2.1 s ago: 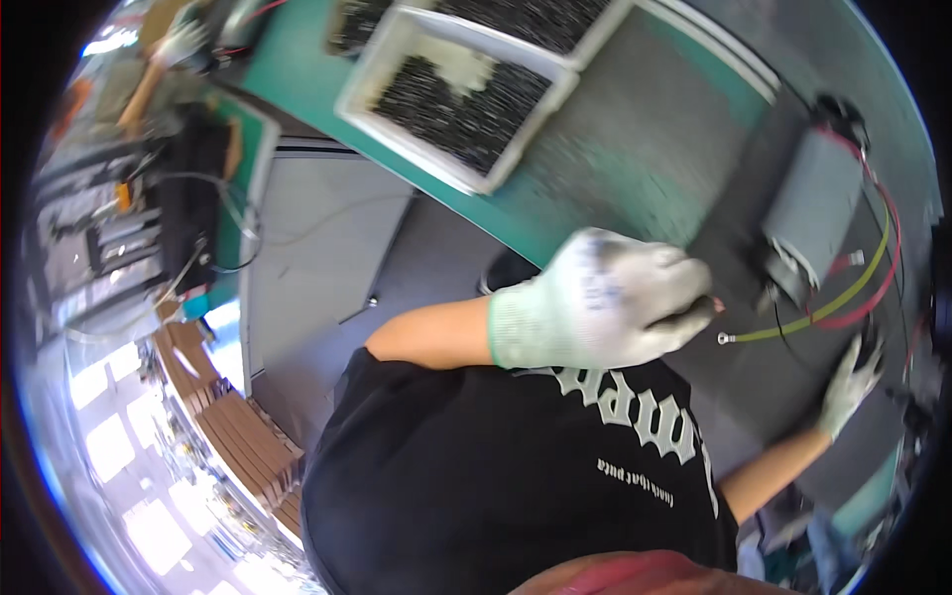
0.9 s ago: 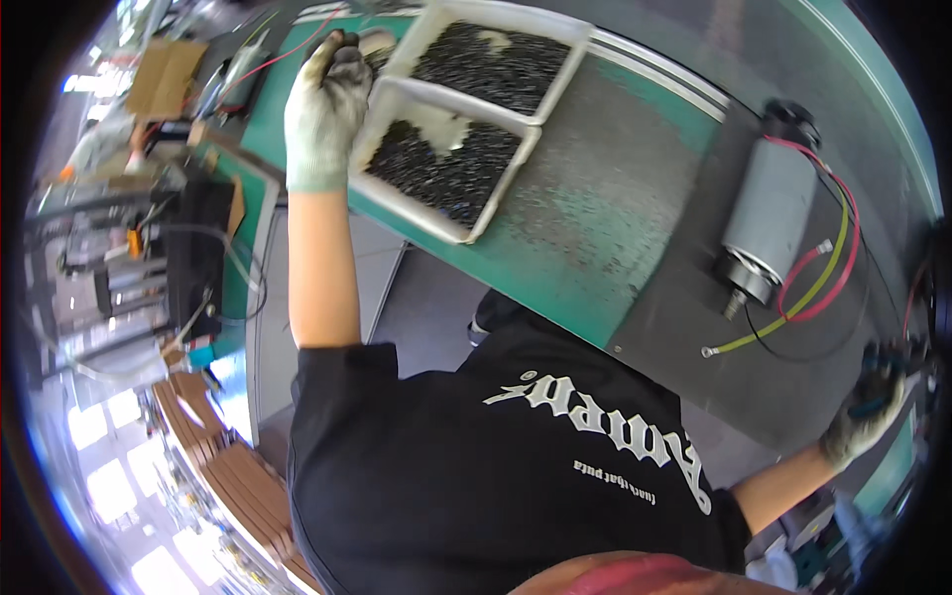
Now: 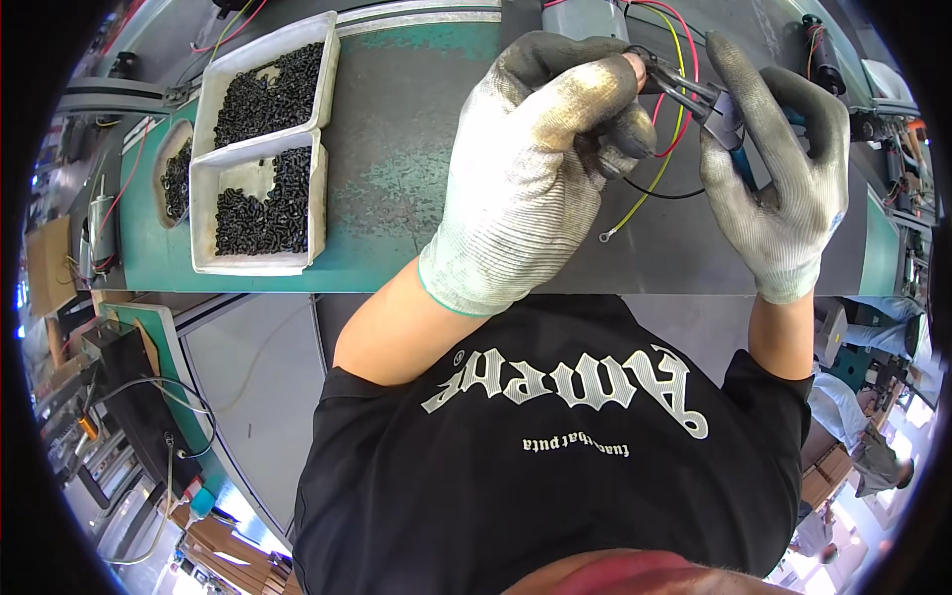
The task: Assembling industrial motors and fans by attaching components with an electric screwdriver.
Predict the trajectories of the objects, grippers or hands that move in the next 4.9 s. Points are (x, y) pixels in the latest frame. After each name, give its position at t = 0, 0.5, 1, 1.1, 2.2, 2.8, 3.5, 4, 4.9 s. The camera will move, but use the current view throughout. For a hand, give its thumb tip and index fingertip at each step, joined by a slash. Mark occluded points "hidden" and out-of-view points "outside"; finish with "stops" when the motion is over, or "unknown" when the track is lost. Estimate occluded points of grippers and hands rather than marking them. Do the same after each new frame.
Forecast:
grey motor with fan and wires: (583, 18) (583, 18) (583, 18) (583, 18) (641, 124) (723, 177) (726, 179) (706, 218) outside
blue-handled pliers: (723, 119) (720, 110) (709, 105) (703, 95) (765, 119) (823, 188) (855, 178) (840, 116) (758, 134)
small black retaining ring: (643, 58) (638, 58) (640, 57) (642, 49) (809, 67) (719, 143) (733, 170) (752, 216) hidden
left hand: (596, 72)/(623, 54) (608, 77)/(619, 73) (621, 61)/(635, 65) (626, 53)/(640, 60) (706, 56)/outside (808, 170)/(779, 45) (774, 268)/(768, 79) (709, 360)/(765, 116) (403, 300)/(393, 268)
right hand: (710, 140)/(717, 55) (729, 134)/(721, 49) (715, 122)/(705, 50) (712, 116)/(699, 43) (766, 169)/(732, 70) (870, 282)/(874, 202) (714, 113)/outside (831, 108)/(830, 32) outside

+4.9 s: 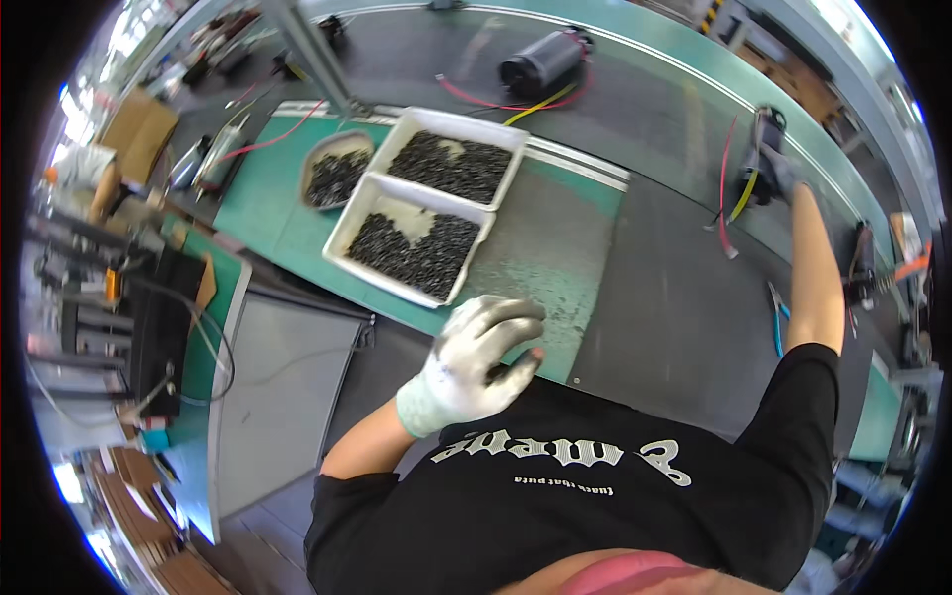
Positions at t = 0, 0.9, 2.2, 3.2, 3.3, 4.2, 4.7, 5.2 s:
grey motor with fan and wires: (763, 153) (799, 178) (799, 178) (799, 178) (799, 178) hidden hidden hidden
grey motor with fan and wires: (544, 62) (550, 55) (656, 200) (653, 236) stops
grey power screwdriver: (860, 286) (860, 286) (860, 286) (858, 299) (858, 294) (817, 274) (792, 284) (755, 334)
small black screw: hidden hidden hidden hidden hidden (653, 239) (674, 266) (659, 336)
left hand: (524, 351)/(531, 327) (282, 216)/(260, 214) (648, 363)/(634, 338) (430, 145)/(423, 136) (429, 145)/(421, 136) (611, 227)/(641, 232) (670, 265)/(674, 270) (653, 323)/(656, 347)
right hand: (760, 146)/(767, 162) (502, 71)/(509, 80) (655, 285)/(666, 294) (845, 290)/(849, 274) (849, 281)/(852, 270) (819, 252)/(811, 224) (793, 260)/(790, 236) (776, 294)/(777, 273)

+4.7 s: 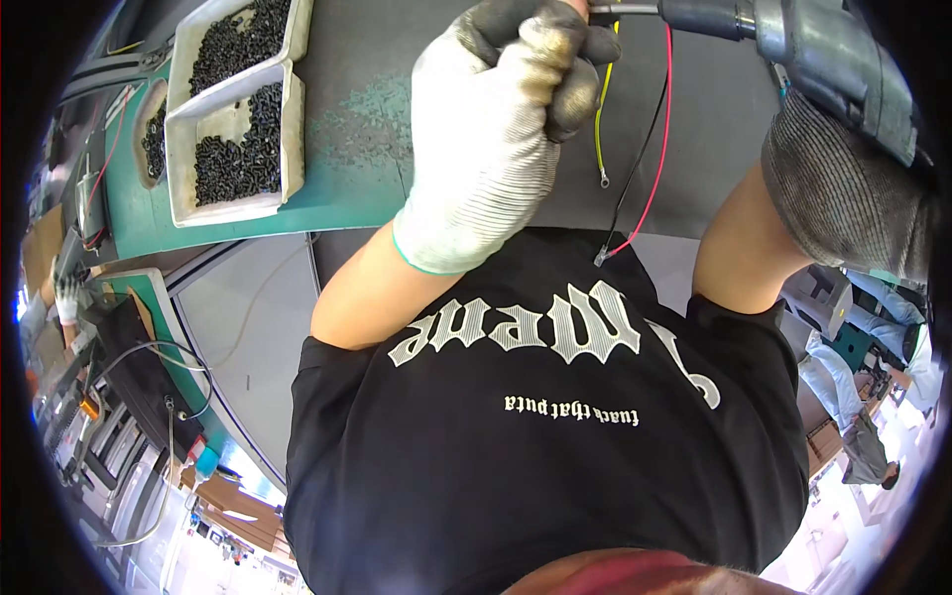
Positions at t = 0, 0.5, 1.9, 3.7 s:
grey power screwdriver: (826, 57) (772, 121) (780, 120) (798, 86)
small black screw: (589, 10) (609, 132) (608, 128) hidden
left hand: (577, 9)/(595, 18) (590, 114)/(610, 148) (586, 111)/(616, 143) (590, 113)/(553, 102)

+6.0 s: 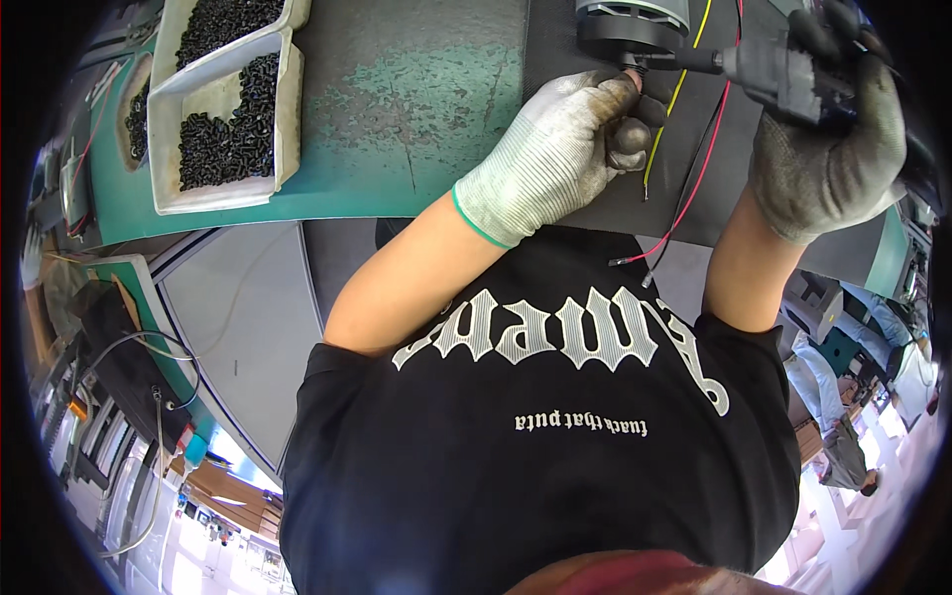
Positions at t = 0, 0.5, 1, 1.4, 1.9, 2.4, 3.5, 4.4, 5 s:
grey motor with fan and wires: (632, 19) (643, 30) (644, 18) outside outside outside outside outside outside
blue-handled pliers: hidden hidden (810, 104) (818, 110) (833, 126) (827, 127) (833, 132) (782, 67) outside
left hand: (627, 73)/(648, 103) (652, 89)/(664, 111) (644, 101)/(618, 89) (484, 134)/(460, 126) (129, 109)/(126, 105) (143, 105)/(135, 107) outside (745, 7)/(741, 10) outside

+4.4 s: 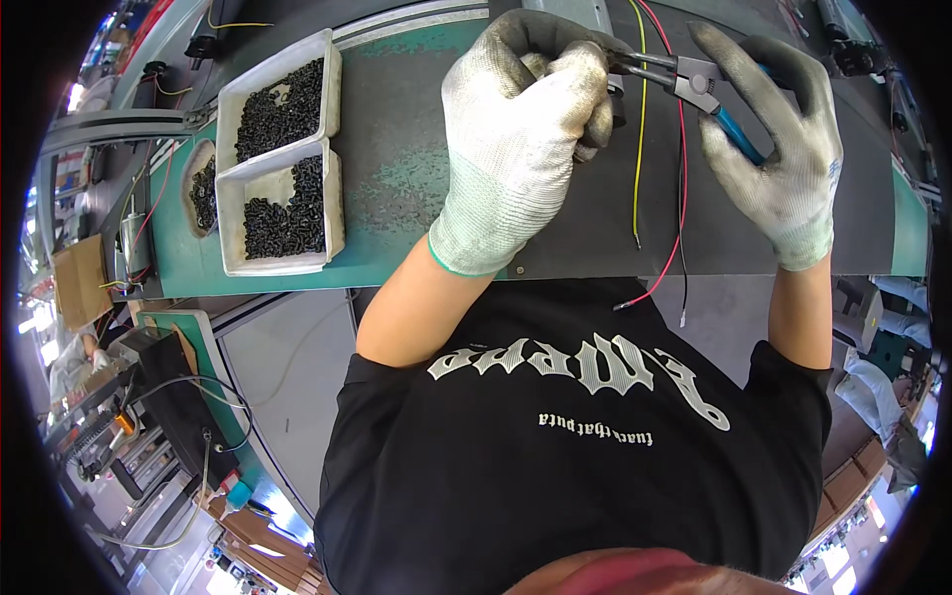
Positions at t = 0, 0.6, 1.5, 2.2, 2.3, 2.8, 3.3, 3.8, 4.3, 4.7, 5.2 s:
grey motor with fan and wires: (588, 21) (567, 46) (626, 117) (635, 49) outside outside stops
grey motor with fan and wires: hidden (228, 12) (228, 12) (228, 12) (228, 12) (228, 12) outside outside (521, 26) stops
blue-handled pliers: (696, 83) outside hidden (745, 59) stops
small black retaining ring: (608, 59) outside hidden hidden hidden hidden hidden hidden hidden hidden hidden
left hand: (594, 61)/(603, 62) outside (690, 192)/(700, 31) (676, 261)/(701, 139) (480, 338)/(456, 278) (183, 280)/(181, 278) (196, 206)/(184, 210) (199, 235)/(190, 241) (259, 104)/(250, 97) (260, 109)/(249, 96) (239, 114)/(244, 109)
right hand: (718, 117)/(709, 36) (666, 21)/(637, 7) unknown

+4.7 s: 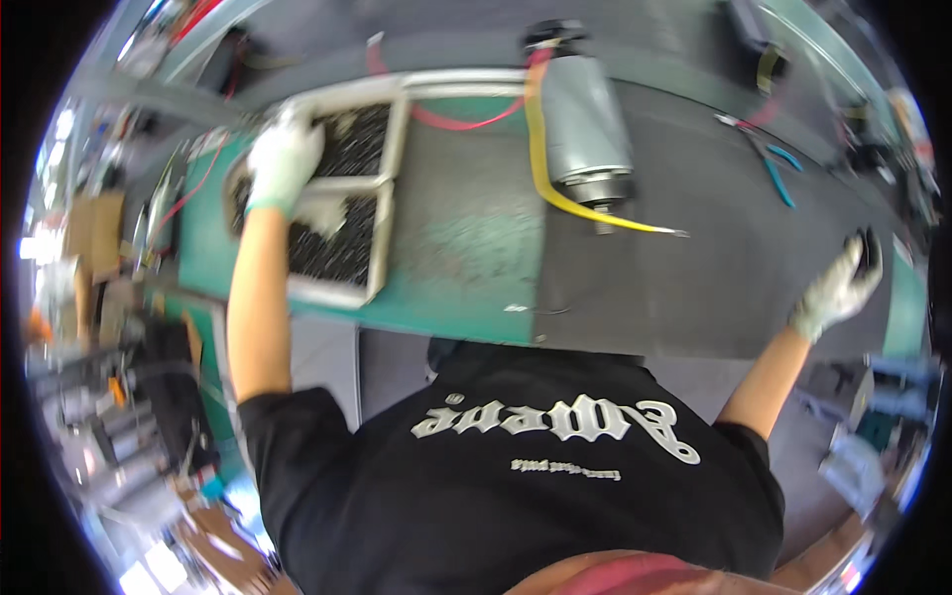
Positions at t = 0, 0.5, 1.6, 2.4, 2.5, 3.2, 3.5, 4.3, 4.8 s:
grey motor with fan and wires: (580, 122) (580, 122) (580, 122) (580, 122) (580, 122) (614, 171) (607, 128) (603, 116) (603, 116)
grey power screwdriver: (867, 156) (873, 147) (781, 250) (747, 245) (752, 223) (706, 170) (785, 192) (803, 239) (805, 232)
left hand: (317, 127)/(308, 111) (296, 125)/(300, 121) (565, 227)/(592, 222) (612, 246)/(632, 289) (594, 215)/(617, 226) (607, 217)/(623, 216) (613, 231)/(596, 230) (309, 213)/(293, 215) (537, 223)/(570, 212)
right hand: (857, 241)/(869, 235) (857, 145)/(852, 126) (854, 284)/(841, 248) (812, 220)/(807, 191) (811, 204)/(809, 176) (788, 145)/(788, 119) (867, 193)/(866, 156) (836, 219)/(831, 201) unknown

